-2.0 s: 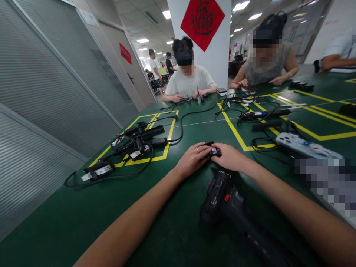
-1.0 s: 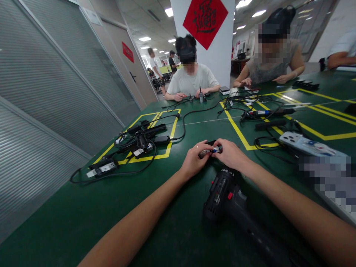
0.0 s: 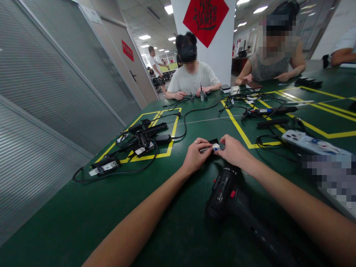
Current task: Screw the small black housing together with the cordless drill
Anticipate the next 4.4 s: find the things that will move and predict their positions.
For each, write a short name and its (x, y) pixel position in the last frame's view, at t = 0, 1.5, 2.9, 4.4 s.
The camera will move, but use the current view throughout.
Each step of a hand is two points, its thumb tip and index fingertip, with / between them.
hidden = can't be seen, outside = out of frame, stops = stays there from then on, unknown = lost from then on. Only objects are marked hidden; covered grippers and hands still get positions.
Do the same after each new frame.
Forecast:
black cordless drill: (228, 194) (228, 194) (228, 194) (261, 172)
left hand: (213, 149)/(215, 147) (212, 148)/(215, 146) (212, 149)/(214, 146) (213, 150)/(210, 139)
right hand: (217, 148)/(219, 143) (214, 155)/(216, 153) (214, 154)/(217, 152) (254, 191)/(251, 154)

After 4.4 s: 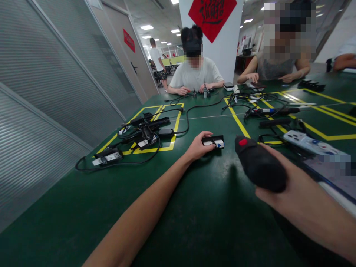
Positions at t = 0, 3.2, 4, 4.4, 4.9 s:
black cordless drill: (263, 168) hidden (271, 171) (264, 161) (267, 167)

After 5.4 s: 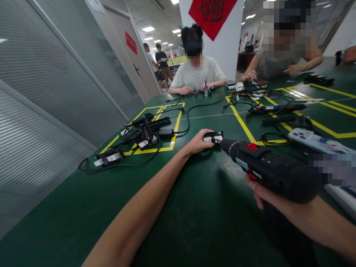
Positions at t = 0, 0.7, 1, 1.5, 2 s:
right hand: (249, 182)/(262, 197) (250, 180)/(260, 202) (250, 180)/(261, 202) (251, 181)/(248, 186) (251, 181)/(258, 200)

